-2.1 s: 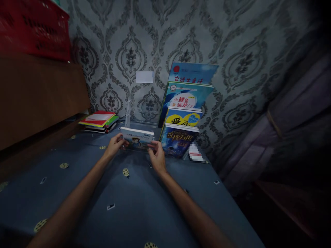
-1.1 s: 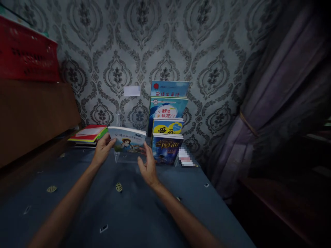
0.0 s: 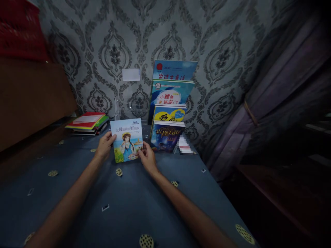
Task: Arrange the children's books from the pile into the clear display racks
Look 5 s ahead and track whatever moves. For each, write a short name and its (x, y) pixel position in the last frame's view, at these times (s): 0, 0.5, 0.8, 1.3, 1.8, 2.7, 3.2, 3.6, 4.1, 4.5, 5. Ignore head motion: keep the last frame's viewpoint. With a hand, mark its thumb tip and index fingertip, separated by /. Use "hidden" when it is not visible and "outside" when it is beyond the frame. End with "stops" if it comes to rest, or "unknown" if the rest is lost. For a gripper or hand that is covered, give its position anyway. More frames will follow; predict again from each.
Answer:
light blue books with girl on cover: (127, 140) (133, 137) (136, 138) (137, 139) (152, 142) (164, 142) (166, 144) stops
left hand: (118, 134)/(117, 134) (124, 131)/(124, 131) (126, 132)/(127, 131) (128, 134)/(128, 132) (141, 137)/(142, 136) (153, 138)/(151, 140) (156, 139)/(154, 141) (150, 141)/(149, 140) (91, 127)/(94, 126) (90, 128)/(88, 125) (86, 126)/(89, 125)
right hand: (139, 149)/(139, 140) (142, 150)/(144, 140) (144, 152)/(145, 142) (147, 152)/(147, 141) (162, 153)/(163, 143) (175, 152)/(175, 143) (179, 151)/(176, 145) (179, 151)/(181, 144) (140, 178)/(134, 177) (120, 184)/(116, 185) (122, 180)/(117, 182)

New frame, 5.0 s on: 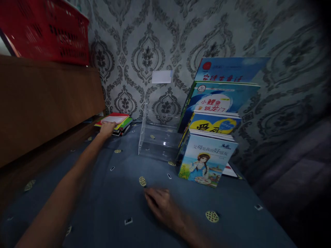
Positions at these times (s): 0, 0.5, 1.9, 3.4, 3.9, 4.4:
thin red activity book: (114, 120) (112, 126) (123, 184) (186, 227) (213, 241) (213, 228)
left hand: (112, 127)/(115, 125) (111, 136)/(116, 128) (139, 203)/(139, 205) (159, 201)/(155, 200) (182, 201)/(180, 203) (175, 205)/(184, 204)
right hand: (147, 194)/(142, 194) (147, 194)/(141, 195) (152, 183)/(147, 177) (175, 196)/(175, 194) (193, 205)/(192, 203) (193, 204)/(193, 202)

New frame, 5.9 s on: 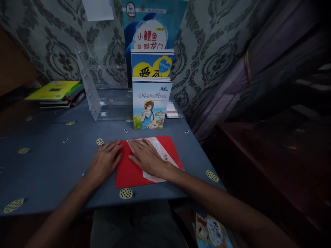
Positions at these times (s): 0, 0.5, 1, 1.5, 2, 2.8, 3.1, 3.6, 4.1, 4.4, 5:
thin red activity book: (148, 161) (149, 161) (150, 161) (150, 157) (149, 158) (146, 160) (146, 160) (147, 160) (145, 167) (139, 182) (115, 187)
left hand: (120, 152)/(123, 148) (122, 153)/(123, 147) (139, 150)/(140, 148) (174, 161)/(182, 160) (172, 177)/(188, 178) (122, 142)/(127, 141) (122, 142)/(127, 141) (124, 146)/(128, 143) (131, 175)/(136, 159) (119, 166)/(122, 157) (131, 160)/(129, 159)
right hand: (129, 155)/(126, 143) (162, 146)/(158, 137) (172, 138)/(163, 133) (171, 138)/(163, 133) (168, 142)/(162, 135) (123, 158)/(116, 156) (120, 170)/(112, 169) (153, 154)/(148, 148) (157, 160)/(157, 149) (160, 182)/(156, 171) (133, 211)/(127, 208)

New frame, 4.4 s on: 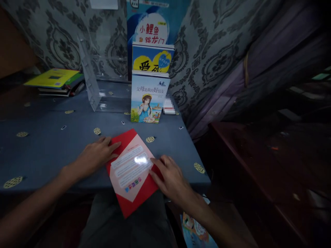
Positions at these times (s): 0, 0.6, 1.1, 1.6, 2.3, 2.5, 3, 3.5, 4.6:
thin red activity book: (132, 169) (110, 171) (103, 167) (105, 169) (106, 166) stops
left hand: (115, 153)/(118, 146) (126, 149)/(124, 148) (137, 155)/(130, 149) (132, 150)/(129, 156) (135, 151)/(132, 157) (134, 152)/(132, 157) (134, 152)/(132, 158) (134, 152)/(132, 157) (96, 192)/(117, 178)
right hand: (151, 169)/(149, 160) (124, 191)/(119, 188) (130, 193)/(121, 190) (150, 160)/(143, 161) (145, 148)/(139, 145) (146, 148)/(140, 145) (146, 147)/(140, 145) (148, 147)/(139, 142) (151, 152)/(138, 148)

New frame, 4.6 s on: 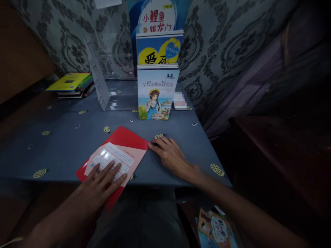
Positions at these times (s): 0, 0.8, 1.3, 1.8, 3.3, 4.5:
thin red activity book: (114, 162) (127, 140) (129, 142) (129, 142) (131, 143) (123, 143)
left hand: (106, 188)/(125, 176) (132, 167)/(138, 150) (130, 172)/(134, 169) (128, 170)/(134, 170) (120, 141)/(123, 132) (121, 140)/(126, 124)
right hand: (159, 151)/(146, 147) (157, 138)/(149, 132) (156, 138)/(149, 132) (156, 139)/(149, 133) (131, 186)/(122, 177) (97, 187)/(95, 178)

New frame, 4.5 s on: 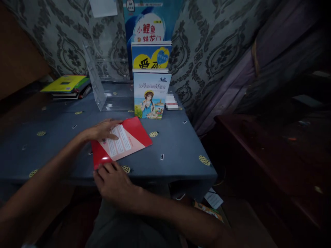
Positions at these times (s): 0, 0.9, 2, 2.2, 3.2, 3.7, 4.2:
thin red activity book: (121, 141) (122, 140) (125, 139) (124, 140) (127, 145) (118, 154) (78, 165)
left hand: (119, 137)/(123, 123) (124, 162)/(125, 141) (113, 150)/(120, 140) (113, 150)/(120, 139) (108, 149)/(113, 145) (115, 143)/(119, 147) (84, 143)/(92, 135)
right hand: (97, 181)/(94, 173) (149, 163)/(141, 157) (140, 162)/(133, 156) (140, 160)/(133, 156) (142, 139)/(143, 129) (133, 139)/(122, 134) (95, 168)/(93, 141)

